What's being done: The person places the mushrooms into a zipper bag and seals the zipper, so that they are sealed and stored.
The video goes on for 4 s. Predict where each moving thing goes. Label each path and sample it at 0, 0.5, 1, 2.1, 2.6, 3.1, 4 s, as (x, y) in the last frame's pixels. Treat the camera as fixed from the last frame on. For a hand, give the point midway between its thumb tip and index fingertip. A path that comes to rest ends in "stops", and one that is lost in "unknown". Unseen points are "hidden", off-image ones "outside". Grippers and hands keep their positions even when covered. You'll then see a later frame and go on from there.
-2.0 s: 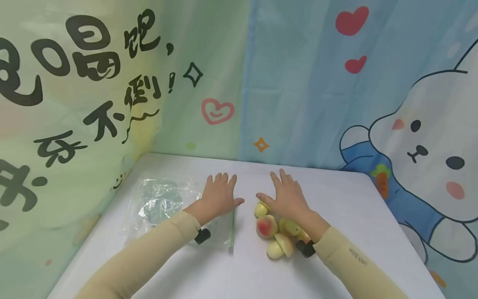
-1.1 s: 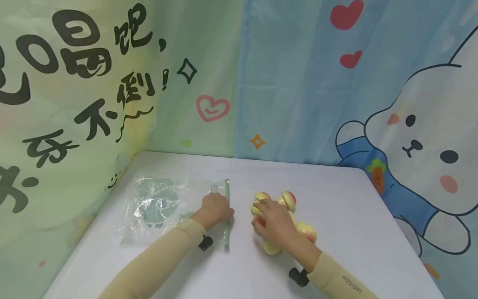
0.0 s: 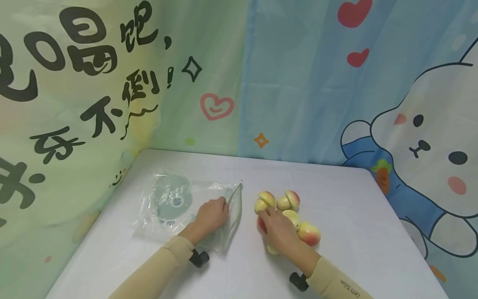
yellow toy mushroom with red-tipped cap: (262, 224) (262, 224) (260, 218) (240, 206) (237, 211) (235, 212) (229, 209)
right hand: (267, 218) (265, 218) (260, 214) (249, 200) (247, 205) (243, 206) (236, 207)

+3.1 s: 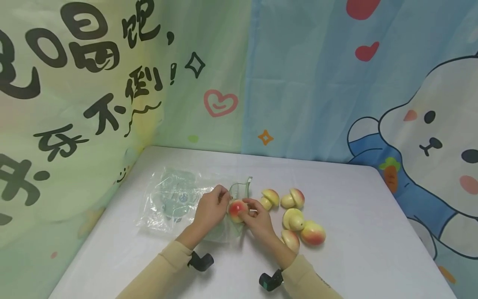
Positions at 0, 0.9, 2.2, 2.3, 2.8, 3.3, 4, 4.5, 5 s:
yellow toy mushroom with red-tipped cap: (238, 211) (231, 207) (221, 201) stops
yellow toy mushroom with red-tipped cap: (289, 241) (289, 241) (284, 243) (284, 243) (279, 243) (275, 242) (266, 217) (255, 209) (247, 211)
right hand: (247, 205) (239, 205) (292, 234) (292, 238) (288, 241) (281, 238) (274, 214) (262, 205) (253, 208)

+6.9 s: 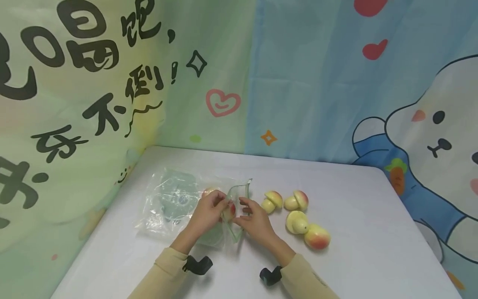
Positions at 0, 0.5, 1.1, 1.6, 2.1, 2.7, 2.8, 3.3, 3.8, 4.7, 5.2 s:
yellow toy mushroom with red-tipped cap: (317, 237) (317, 237) (317, 237) (317, 236) (317, 235) (330, 233) (331, 231) (298, 220) (260, 219) (240, 215) (232, 215)
right hand: (243, 206) (271, 209) (316, 220) (319, 230) (319, 230) (333, 230) (334, 228) (304, 219) (268, 217) (248, 212) (239, 210)

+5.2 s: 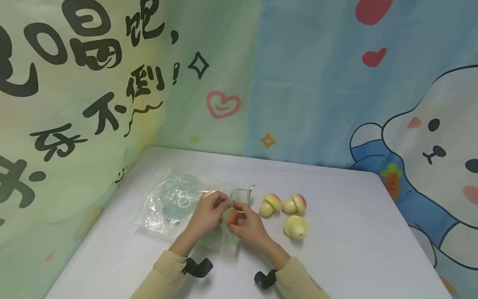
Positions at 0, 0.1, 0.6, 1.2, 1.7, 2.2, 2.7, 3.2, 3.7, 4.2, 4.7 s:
yellow toy mushroom with red-tipped cap: (296, 228) (296, 228) (296, 228) (296, 228) (296, 228) (295, 227) (294, 227) (275, 226) (252, 221) (242, 219) (239, 219)
right hand: (237, 212) (236, 213) (246, 215) (295, 216) (315, 214) (305, 218) (299, 221) (281, 223) (258, 219) (248, 217) (242, 215)

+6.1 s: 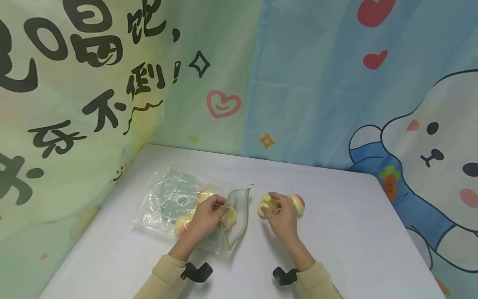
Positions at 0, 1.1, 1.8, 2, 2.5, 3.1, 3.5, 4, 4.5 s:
yellow toy mushroom with red-tipped cap: (267, 206) (263, 205) (257, 207) (259, 208) (263, 213) (243, 219) (237, 221) (232, 220) (228, 222)
right hand: (269, 200) (267, 202) (263, 203) (266, 205) (269, 211) (249, 217) (239, 217) (235, 216) (242, 216)

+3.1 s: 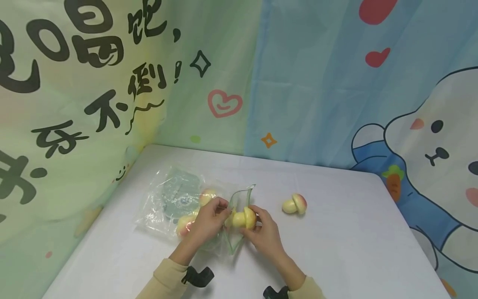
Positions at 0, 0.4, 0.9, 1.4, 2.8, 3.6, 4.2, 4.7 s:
yellow toy mushroom with red-tipped cap: (244, 218) (238, 220) (233, 219) (229, 222) stops
yellow toy mushroom with red-tipped cap: (295, 204) (295, 204) (295, 204) (295, 204) (295, 204) (293, 208) (269, 213) (245, 220)
right hand: (250, 216) (240, 217) (236, 216) (243, 215) (304, 199) (302, 202) (276, 209) (253, 216)

